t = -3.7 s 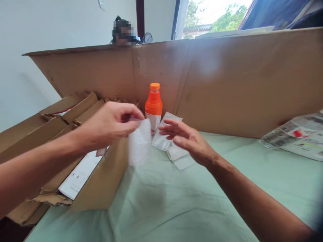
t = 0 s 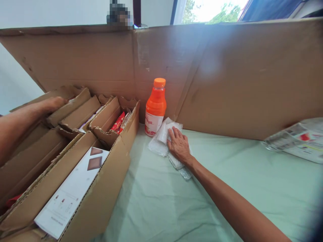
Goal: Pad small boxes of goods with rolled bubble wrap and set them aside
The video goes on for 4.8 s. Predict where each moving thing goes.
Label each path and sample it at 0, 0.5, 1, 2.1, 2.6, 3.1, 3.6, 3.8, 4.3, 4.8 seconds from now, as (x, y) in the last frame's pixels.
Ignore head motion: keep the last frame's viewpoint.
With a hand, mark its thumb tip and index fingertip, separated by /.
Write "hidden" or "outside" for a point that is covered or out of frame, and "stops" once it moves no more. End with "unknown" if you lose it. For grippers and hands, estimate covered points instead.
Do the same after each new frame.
cardboard box holding a white carton: (78, 188) (78, 188) (78, 188) (78, 188) (69, 197) (128, 202) (170, 206) (196, 194) (196, 183) (190, 182)
long bubble wrap strip: hidden (165, 141) (212, 157) (178, 140) (182, 140) (182, 140) (182, 140) (182, 140) (182, 134) (258, 185)
left hand: (69, 107)/(65, 109) (155, 140)/(159, 116) (194, 147)/(192, 147) (142, 230)/(146, 212) outside unknown
right hand: (169, 140)/(169, 130) (175, 136)/(174, 129) (256, 153)/(219, 147) (175, 148)/(175, 136) (110, 172)/(106, 169) outside outside/(215, 222) outside/(233, 221) (191, 140)/(188, 136) (312, 233)/(301, 220)

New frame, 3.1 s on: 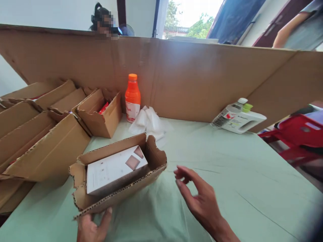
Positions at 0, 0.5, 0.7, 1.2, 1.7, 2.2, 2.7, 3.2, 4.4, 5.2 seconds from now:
cardboard box holding a white carton: (111, 156) (142, 160) (159, 151) (163, 149) (158, 148) (161, 136) (160, 131) (160, 131) (160, 131) (162, 129)
long bubble wrap strip: (154, 124) (154, 124) (154, 124) (155, 116) (198, 144) (198, 144) (198, 152) (194, 161) (150, 212) (152, 203)
right hand: (176, 183)/(175, 165) (170, 180)/(168, 163) (187, 171)/(179, 162) (159, 119)/(158, 117) (218, 161)/(215, 157) (177, 151)/(177, 146) (199, 163)/(196, 153) (204, 175)/(199, 172) unknown

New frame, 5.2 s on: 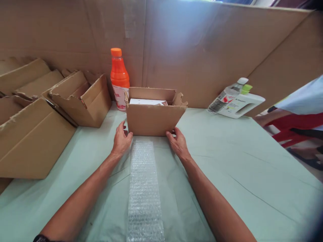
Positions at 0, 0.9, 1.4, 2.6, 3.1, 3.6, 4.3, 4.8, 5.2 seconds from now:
cardboard box holding a white carton: (154, 113) (153, 112) (153, 112) (153, 112) (153, 112) (153, 112) (153, 112) (153, 127) (151, 132)
long bubble wrap strip: (144, 190) (141, 196) (141, 179) (141, 185) (141, 196) (134, 203) (175, 191) (202, 110) (188, 117)
left hand: (130, 133)/(126, 122) (133, 219)/(146, 217) (129, 205)/(131, 185) (131, 204)/(134, 191) (130, 203)/(133, 189) (126, 208)/(120, 183) (141, 131)/(147, 116) (139, 136)/(145, 138) (135, 151)/(145, 154)
right hand: (168, 132)/(169, 128) outside (153, 206)/(156, 186) (150, 210)/(146, 199) (150, 209)/(146, 196) (144, 212)/(141, 201) (183, 197)/(177, 192) (208, 107)/(203, 104) (176, 120)/(176, 124)

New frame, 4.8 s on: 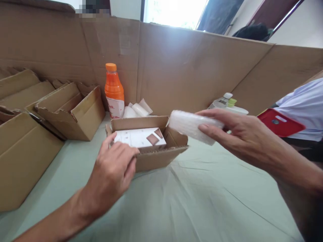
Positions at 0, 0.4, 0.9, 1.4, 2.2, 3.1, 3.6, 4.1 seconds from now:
cardboard box holding a white carton: (147, 143) (142, 149) (144, 152) (142, 150) (295, 178) (289, 143) (241, 129) (241, 129)
long bubble wrap strip: (194, 126) (181, 132) (168, 137) (164, 134) (164, 134) hidden hidden hidden
left hand: (132, 155)/(139, 157) (128, 173)/(138, 176) (128, 176)/(138, 171) (123, 172)/(116, 155) (208, 156)/(212, 146) (229, 166)/(234, 159) (234, 190)/(234, 185) (156, 204)/(161, 196)
right hand: (200, 125)/(195, 121) (169, 134)/(170, 138) (172, 132)/(168, 131) (167, 164)/(168, 153) (261, 205)/(283, 198) (263, 160)/(301, 158) (242, 171)/(244, 166) (167, 206)/(163, 187)

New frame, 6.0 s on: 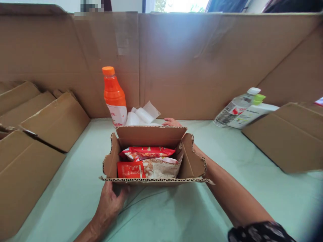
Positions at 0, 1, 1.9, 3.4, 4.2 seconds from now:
cardboard box holding red snack packets: (153, 158) (148, 148) (153, 151) stops
left hand: (126, 183)/(120, 174) (134, 173)/(125, 164) outside/(130, 203) outside outside
right hand: (166, 123)/(163, 124) (195, 179)/(184, 158) (177, 235)/(170, 211) outside outside

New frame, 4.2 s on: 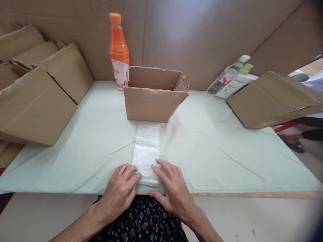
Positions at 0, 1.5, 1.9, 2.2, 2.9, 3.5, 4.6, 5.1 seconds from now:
cardboard box holding red snack packets: (154, 95) (154, 95) (154, 95) (154, 95) (159, 95) (158, 97) (163, 101) (141, 120)
bubble wrap strip: (147, 155) (138, 158) (145, 164) (146, 167) (179, 71) (154, 104) (170, 102) (170, 102)
left hand: (130, 182)/(142, 177) (133, 162)/(126, 149) (141, 172)/(136, 150) (137, 173)/(146, 150) (135, 106)/(143, 104) (135, 106)/(144, 104) (146, 113)/(142, 106) unknown
right hand: (152, 185)/(151, 167) (145, 166)/(142, 161) (148, 164)/(148, 159) (153, 166)/(150, 156) (188, 67)/(190, 64) (166, 100)/(161, 106) (181, 114)/(181, 116) (174, 144)/(184, 114)

